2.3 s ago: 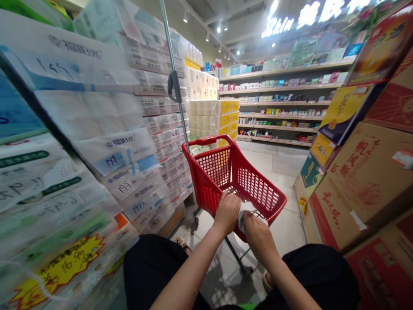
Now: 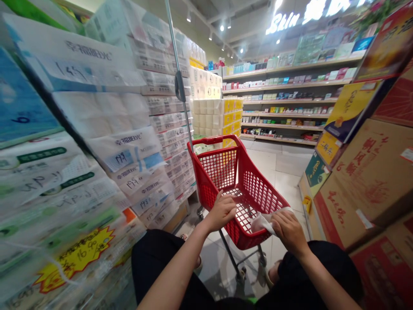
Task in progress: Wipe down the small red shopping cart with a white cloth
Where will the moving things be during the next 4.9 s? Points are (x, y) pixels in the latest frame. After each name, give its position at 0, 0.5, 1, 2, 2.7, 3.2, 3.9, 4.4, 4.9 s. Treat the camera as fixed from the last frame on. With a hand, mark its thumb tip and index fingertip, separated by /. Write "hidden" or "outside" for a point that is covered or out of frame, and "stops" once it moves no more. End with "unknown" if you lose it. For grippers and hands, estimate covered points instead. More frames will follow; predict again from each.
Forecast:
small red shopping cart: (235, 189) (231, 189) (231, 189) (224, 184) (227, 183) (229, 183) (230, 184) (232, 182) (234, 183)
white cloth: (265, 222) (261, 219) (249, 223) (250, 212) (249, 216) (258, 214) (259, 216) (250, 217) (268, 215)
left hand: (235, 209)/(237, 215) (222, 203)/(224, 209) (221, 199)/(221, 199) (244, 222)/(235, 220) (244, 230)/(242, 207) (244, 230)/(249, 209) (241, 228)/(247, 205) (253, 227)/(253, 202) (257, 223)/(256, 208)
right hand: (273, 223)/(270, 224) (270, 224)/(265, 216) (254, 223)/(253, 222) (255, 210)/(251, 208) (248, 228)/(244, 224) (268, 222)/(267, 216) (266, 222)/(270, 223) (244, 230)/(248, 220) (275, 216)/(279, 208)

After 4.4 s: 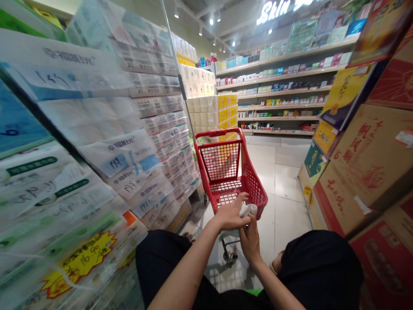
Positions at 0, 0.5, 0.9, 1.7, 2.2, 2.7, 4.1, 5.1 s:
white cloth: (248, 211) (266, 207) (260, 206) (252, 204) (261, 195) (264, 187) (261, 189) (269, 192)
left hand: (250, 221)/(250, 196) (254, 217)/(253, 201) (251, 215)/(249, 203) (251, 214)/(247, 208) (250, 210)/(259, 204) (245, 200)/(240, 201) (247, 198)/(245, 200) (246, 202)/(243, 201)
right hand: (242, 224)/(246, 214) (272, 208)/(276, 200) (257, 213)/(266, 206) (253, 213)/(263, 200) (268, 194)/(267, 186) (270, 187)/(270, 179) (256, 197)/(266, 191) (271, 188)/(272, 178)

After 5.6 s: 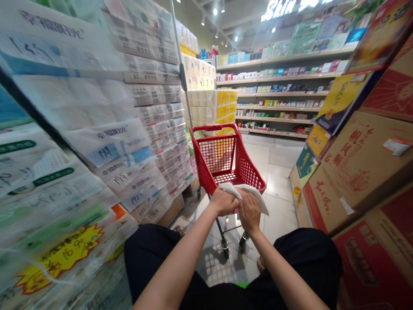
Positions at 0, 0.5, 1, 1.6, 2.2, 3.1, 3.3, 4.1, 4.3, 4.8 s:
white cloth: (247, 194) (253, 189) (243, 194) (247, 198) (253, 191) (252, 192) (254, 192) (255, 184) (255, 188) (252, 201)
left hand: (238, 199)/(235, 199) (237, 202)/(233, 202) (232, 203)/(227, 205) (231, 203)/(224, 204) (233, 206)/(227, 205) stops
right hand: (241, 201)/(238, 191) (256, 191)/(253, 191) (240, 199)/(239, 199) (235, 199)/(236, 202) (255, 193)/(250, 184) (257, 184)/(257, 175) (258, 193)/(263, 183) (255, 177)/(254, 169) (261, 184)/(259, 175) (239, 202)/(236, 199)

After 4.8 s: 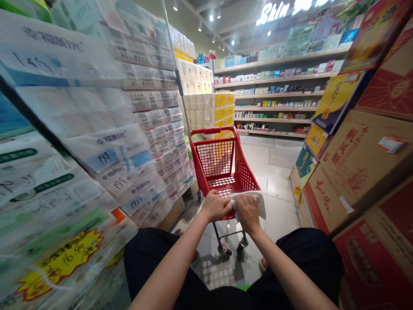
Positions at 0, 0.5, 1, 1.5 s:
left hand: (232, 203)/(227, 207) (231, 205)/(225, 209) (224, 204)/(221, 208) (223, 204)/(221, 208)
right hand: (237, 203)/(234, 201) (252, 201)/(247, 195) (230, 207)/(229, 204) (239, 206)/(236, 202)

